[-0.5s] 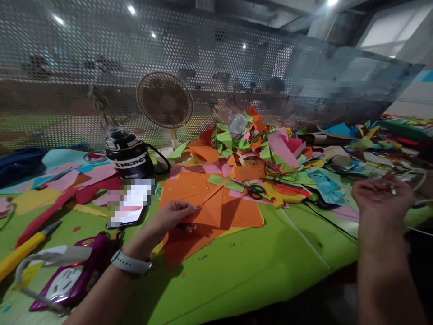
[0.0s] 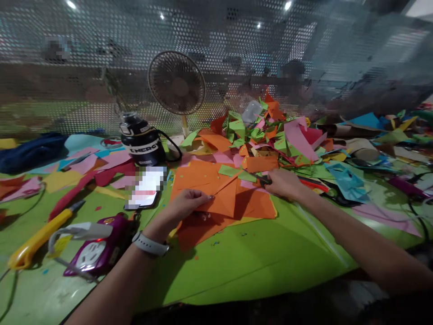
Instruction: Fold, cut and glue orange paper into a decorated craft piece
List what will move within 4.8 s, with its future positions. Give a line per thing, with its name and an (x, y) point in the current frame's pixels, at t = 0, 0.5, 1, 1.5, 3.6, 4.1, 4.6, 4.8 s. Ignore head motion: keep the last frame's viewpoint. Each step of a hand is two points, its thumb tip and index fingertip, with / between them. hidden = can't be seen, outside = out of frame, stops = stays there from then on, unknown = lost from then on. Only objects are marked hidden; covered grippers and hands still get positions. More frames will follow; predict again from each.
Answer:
folded orange paper piece: (222, 198) (225, 197) (227, 198) (221, 187) (262, 133) (251, 146) (237, 196) (235, 197)
black-handled scissors: (261, 179) (260, 177) (242, 181) (251, 170) hidden (331, 187) (266, 181) (258, 180)
left hand: (218, 198)/(208, 206) (220, 197)/(208, 207) (223, 199)/(211, 209) (213, 193)/(208, 197) (257, 137)/(254, 148) (247, 155)/(241, 163) (238, 206)/(225, 217) (229, 204)/(220, 210)
right hand: (267, 185)/(267, 185) (256, 185)/(260, 176) (236, 194)/(244, 171) (249, 174)/(250, 173) unknown

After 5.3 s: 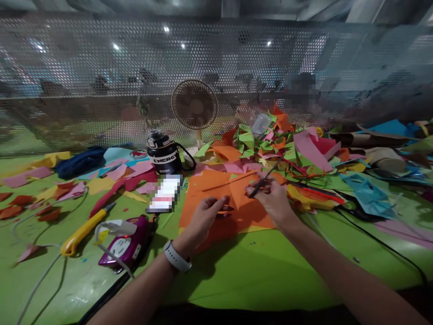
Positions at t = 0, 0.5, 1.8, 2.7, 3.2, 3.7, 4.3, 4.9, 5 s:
folded orange paper piece: (231, 190) (221, 186) (225, 188) (225, 187) (228, 188) (229, 189) stops
black-handled scissors: (261, 182) (242, 219) (244, 221) (243, 221) (243, 219) (244, 218) stops
left hand: (233, 198)/(230, 205) (220, 191)/(214, 198) (226, 194)/(218, 205) (225, 193)/(219, 203) (227, 196)/(221, 204) (227, 199)/(223, 206) (229, 199)/(227, 208) stops
right hand: (244, 188)/(257, 178) (231, 225)/(239, 233) (233, 226)/(241, 234) (233, 226)/(242, 235) (234, 223)/(242, 234) (233, 222)/(232, 228) (234, 222)/(239, 231) stops

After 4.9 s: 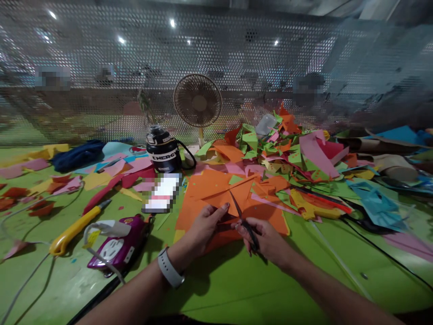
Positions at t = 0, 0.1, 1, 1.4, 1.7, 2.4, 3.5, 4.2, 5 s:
folded orange paper piece: (232, 192) (232, 192) (229, 195) (220, 195) (217, 198) (225, 220) (233, 227) (234, 228) (235, 224)
black-handled scissors: (244, 221) (244, 221) (245, 223) (265, 202) (275, 193) (267, 179) stops
left hand: (231, 204)/(224, 213) (232, 203)/(224, 214) (230, 203)/(225, 212) (221, 198)/(217, 203) (222, 198)/(218, 201) (219, 218)/(217, 222) (223, 226)/(227, 228) (220, 226)/(225, 226) (220, 234)/(225, 227)
right hand: (234, 227)/(238, 238) (234, 227)/(239, 237) (233, 234)/(238, 238) (257, 195)/(254, 199) (266, 200)/(268, 198) (267, 228)/(241, 202) (247, 224)/(242, 225) (241, 216)/(245, 225) (243, 224)/(245, 229)

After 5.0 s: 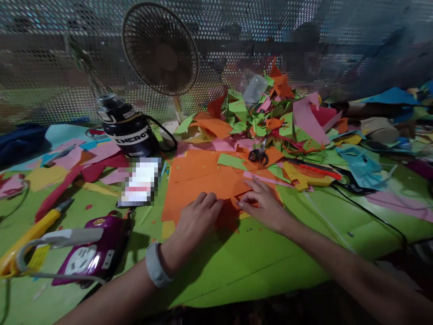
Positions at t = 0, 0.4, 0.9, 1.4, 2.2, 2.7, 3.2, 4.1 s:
left hand: (214, 217)/(220, 209) (214, 216)/(220, 207) (212, 217)/(220, 204) (213, 223)/(222, 215) (214, 225)/(224, 216) (216, 226)/(224, 217) (219, 225)/(224, 219) (224, 223)/(227, 213)
right hand: (238, 204)/(241, 209) (234, 203)/(238, 206) (235, 208)/(239, 212) (234, 203)/(238, 207) (234, 203)/(237, 207) (234, 203)/(236, 207) (232, 204)/(236, 207) (243, 194)/(229, 173)

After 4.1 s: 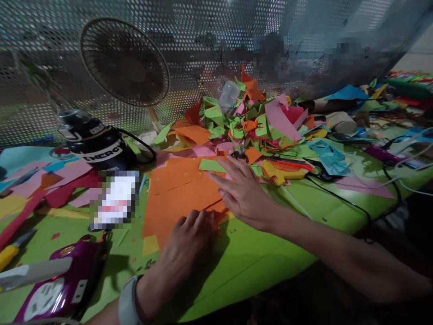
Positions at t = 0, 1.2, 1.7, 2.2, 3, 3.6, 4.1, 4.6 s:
folded orange paper piece: (212, 212) (217, 212) (217, 209) (219, 208) (220, 206) (220, 209) (215, 214) (208, 216)
left hand: (209, 228)/(212, 218) (214, 241)/(217, 223) (216, 237)/(213, 230) unknown
right hand: (223, 196)/(208, 178) (222, 245)/(214, 211) (224, 206)/(234, 208) (225, 216)/(238, 214) (227, 213)/(237, 214) (231, 212)/(242, 212) (228, 221)/(243, 221) (220, 226)/(219, 223)

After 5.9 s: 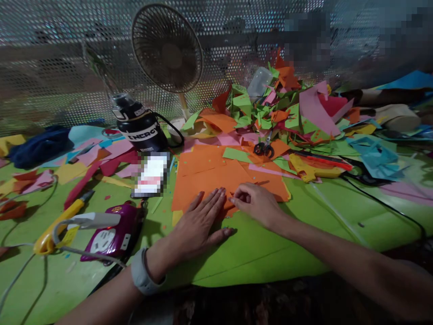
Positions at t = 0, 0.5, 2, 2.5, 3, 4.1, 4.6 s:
left hand: (230, 234)/(229, 193) (227, 227)/(229, 200) (231, 237)/(232, 210) (231, 233)/(232, 209) (232, 232)/(228, 211) (236, 237)/(234, 209) (238, 242)/(231, 208)
right hand: (232, 200)/(235, 202) (234, 200)/(236, 202) (238, 196)/(231, 194) (237, 195)/(230, 193) (237, 197)/(232, 194) (237, 204)/(240, 203) (242, 205)/(244, 204)

